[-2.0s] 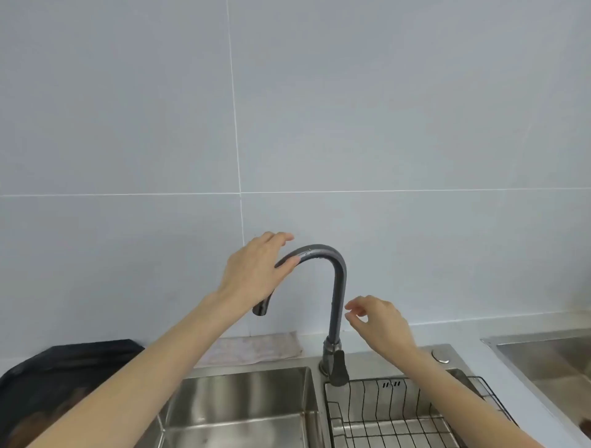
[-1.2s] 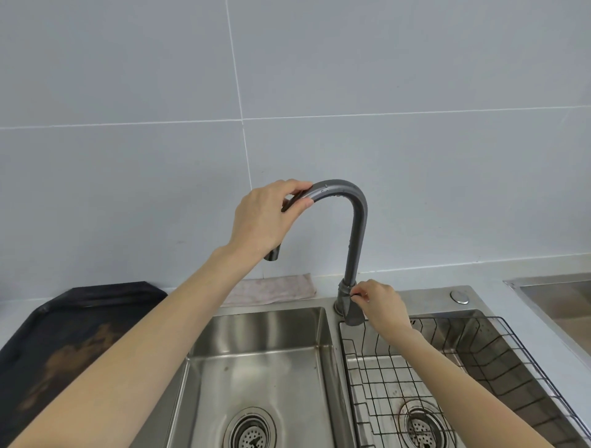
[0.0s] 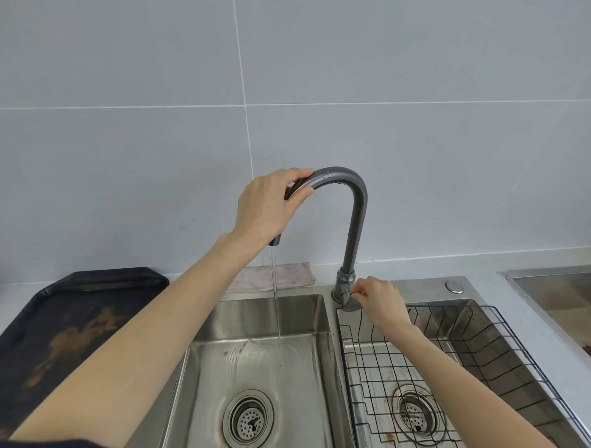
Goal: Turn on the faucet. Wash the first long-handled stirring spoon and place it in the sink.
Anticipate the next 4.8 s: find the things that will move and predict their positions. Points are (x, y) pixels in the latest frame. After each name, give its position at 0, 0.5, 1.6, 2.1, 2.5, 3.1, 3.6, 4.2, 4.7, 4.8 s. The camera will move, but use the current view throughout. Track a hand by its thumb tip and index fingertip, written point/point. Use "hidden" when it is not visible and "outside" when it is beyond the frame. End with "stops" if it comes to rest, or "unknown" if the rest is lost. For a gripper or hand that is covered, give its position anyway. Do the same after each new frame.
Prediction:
long twisted metal stirring spoon: hidden hidden (108, 349) (103, 371) (99, 378) (165, 346) (239, 349) (245, 345) (255, 334) (256, 332)
left hand: (309, 183)/(311, 166) (286, 224)/(286, 186) (105, 359)/(107, 333) (95, 383)/(94, 371) (95, 379)/(94, 378) (165, 355)/(162, 351) (241, 353)/(236, 354) (248, 343)/(245, 346) (255, 329)/(261, 329) (256, 331)/(262, 330)
right hand: (359, 289)/(356, 291) (336, 300)/(334, 279) (162, 360)/(167, 350) (115, 365)/(121, 364) (107, 365)/(118, 360) (175, 326)/(168, 329) (263, 296)/(259, 295) (261, 297)/(258, 294) (274, 276)/(270, 276) (273, 281)/(267, 279)

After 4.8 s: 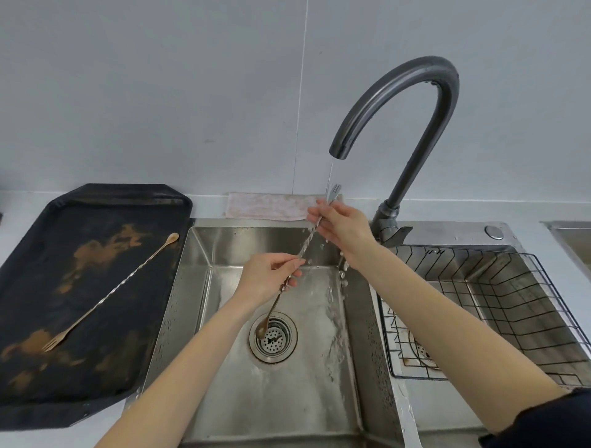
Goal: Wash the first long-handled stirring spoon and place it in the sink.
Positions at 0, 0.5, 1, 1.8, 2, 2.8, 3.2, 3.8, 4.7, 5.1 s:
long twisted metal stirring spoon: (298, 260) (300, 268) (298, 272) (320, 257) (325, 254) (323, 243) (323, 245) (320, 237) (316, 218) (315, 204)
left hand: (300, 259)/(304, 258) (303, 264)/(310, 265) (310, 258)/(318, 267) (325, 204)/(334, 199) (332, 198)/(332, 190) (339, 190)/(341, 194) (332, 188)/(340, 191) (333, 195)/(337, 196) (328, 178)/(331, 178) (317, 165)/(326, 164)
right hand: (319, 208)/(311, 206) (327, 218)/(325, 199) (324, 246)/(317, 243) (320, 296)/(312, 295) (324, 290)/(319, 293) (319, 274)/(324, 282) (319, 274)/(321, 281) (317, 260)/(320, 265) (310, 234)/(305, 240) (314, 220)/(309, 227)

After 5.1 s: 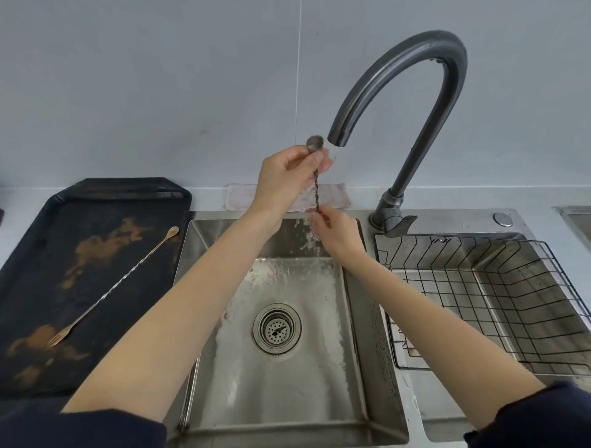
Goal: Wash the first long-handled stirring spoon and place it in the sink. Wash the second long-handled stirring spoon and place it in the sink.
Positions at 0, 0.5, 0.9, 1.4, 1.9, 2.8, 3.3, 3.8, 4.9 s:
long twisted metal stirring spoon: (317, 194) (276, 203) (271, 245) (275, 291) (276, 303) (286, 314) stops
long twisted metal stirring spoon: (116, 285) (116, 285) (116, 285) (116, 285) (116, 285) (116, 285) (116, 285) (124, 277) (147, 274)
left hand: (316, 154)/(325, 152) (222, 158)/(232, 154) (217, 229)/(219, 222) (228, 292)/(232, 286) (234, 307)/(240, 307) (236, 289)/(230, 272) (190, 278)/(190, 257) (123, 280)/(122, 268) (134, 279)/(134, 275)
right hand: (314, 210)/(310, 218) (320, 233)/(318, 231) (323, 259)/(321, 257) (323, 294)/(322, 295) (323, 301)/(323, 301) (314, 299)/(309, 279) (260, 292)/(257, 274) (167, 272)/(169, 268) (139, 266)/(140, 261)

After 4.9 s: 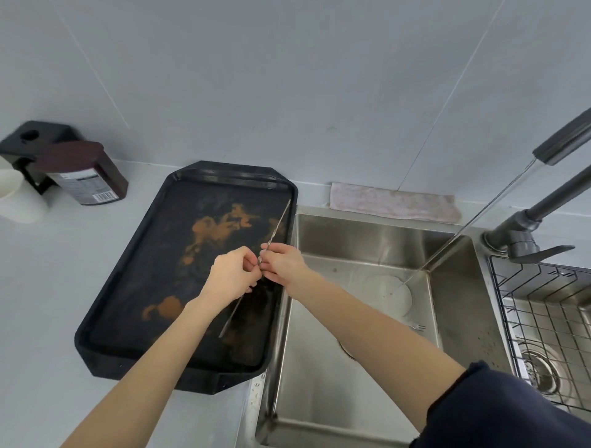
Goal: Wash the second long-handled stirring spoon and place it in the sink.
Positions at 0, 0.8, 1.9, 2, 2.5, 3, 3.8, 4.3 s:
long twisted metal stirring spoon: (259, 262) (414, 285) (440, 292) (441, 293) (440, 296) (440, 290) (437, 271) (430, 250)
left hand: (256, 266)/(256, 263) (407, 257)/(409, 259) (471, 234)/(468, 238) (470, 226)/(470, 229) (464, 223)/(464, 228) (484, 221)/(482, 228) (435, 232)/(435, 214) (437, 260)/(436, 266)
right hand: (262, 255)/(259, 249) (429, 269)/(416, 266) (445, 279)/(435, 275) (446, 281)/(434, 276) (447, 283)/(434, 279) (445, 284)/(433, 284) (456, 274)/(450, 264) (455, 243)/(449, 237)

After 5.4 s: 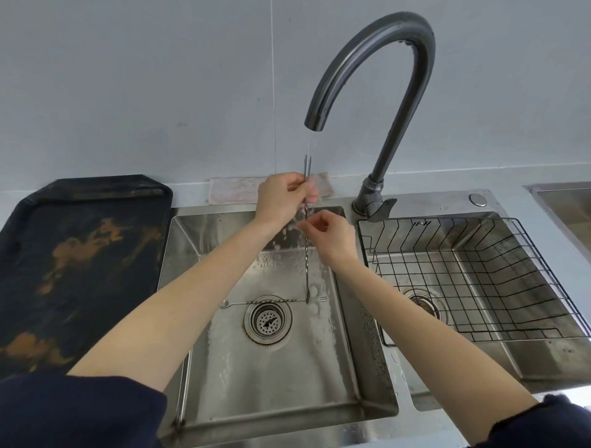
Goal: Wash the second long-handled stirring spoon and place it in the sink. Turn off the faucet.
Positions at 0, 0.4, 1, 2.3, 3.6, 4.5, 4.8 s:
long twisted metal stirring spoon: (307, 227) (310, 227) (305, 213) (260, 218) (267, 319) (271, 322) (271, 322)
left hand: (310, 181)/(313, 184) (306, 169)/(312, 174) (309, 177)/(315, 175) (220, 191)/(218, 190) (228, 311)/(225, 307) (355, 67)/(348, 33) (350, 66)/(339, 55)
right hand: (301, 219)/(304, 224) (305, 222)/(300, 225) (297, 212)/(290, 221) (302, 244)/(297, 249) (315, 311)/(309, 308) (392, 204)/(384, 194) (394, 200)/(384, 200)

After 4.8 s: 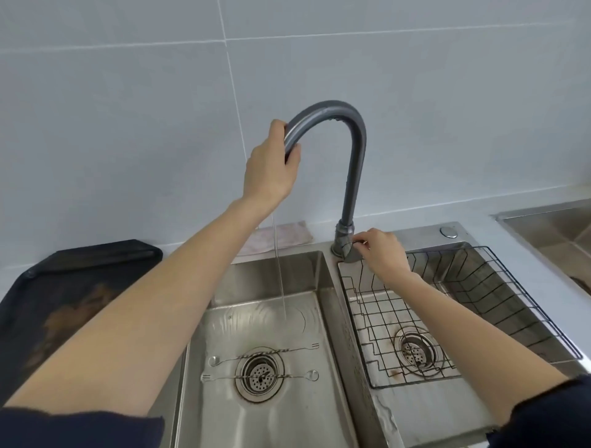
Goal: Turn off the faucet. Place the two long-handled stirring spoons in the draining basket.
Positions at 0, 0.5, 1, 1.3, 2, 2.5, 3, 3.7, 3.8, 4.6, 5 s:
long twisted metal stirring spoon: (260, 376) (260, 376) (260, 376) (260, 376) (260, 376) (265, 371) (263, 362) (294, 332) (316, 327) (447, 299) (429, 294)
left hand: (294, 141)/(286, 133) (290, 141)/(287, 134) (290, 164)/(287, 131) (263, 240)/(260, 219) (244, 360)/(244, 362) (250, 374)/(255, 367) (250, 358)/(254, 355) (272, 325)/(278, 318) (290, 321)/(294, 314) (417, 300)/(413, 296) (400, 295)/(397, 294)
right hand: (360, 241)/(353, 242) (354, 230)/(349, 230) (342, 232)/(332, 224) (303, 273)/(297, 260) (287, 349)/(286, 349) (291, 365)/(287, 365) (289, 356)/(286, 354) (329, 322)/(328, 316) (351, 317)/(351, 313) (472, 289)/(463, 289) (450, 289)/(444, 290)

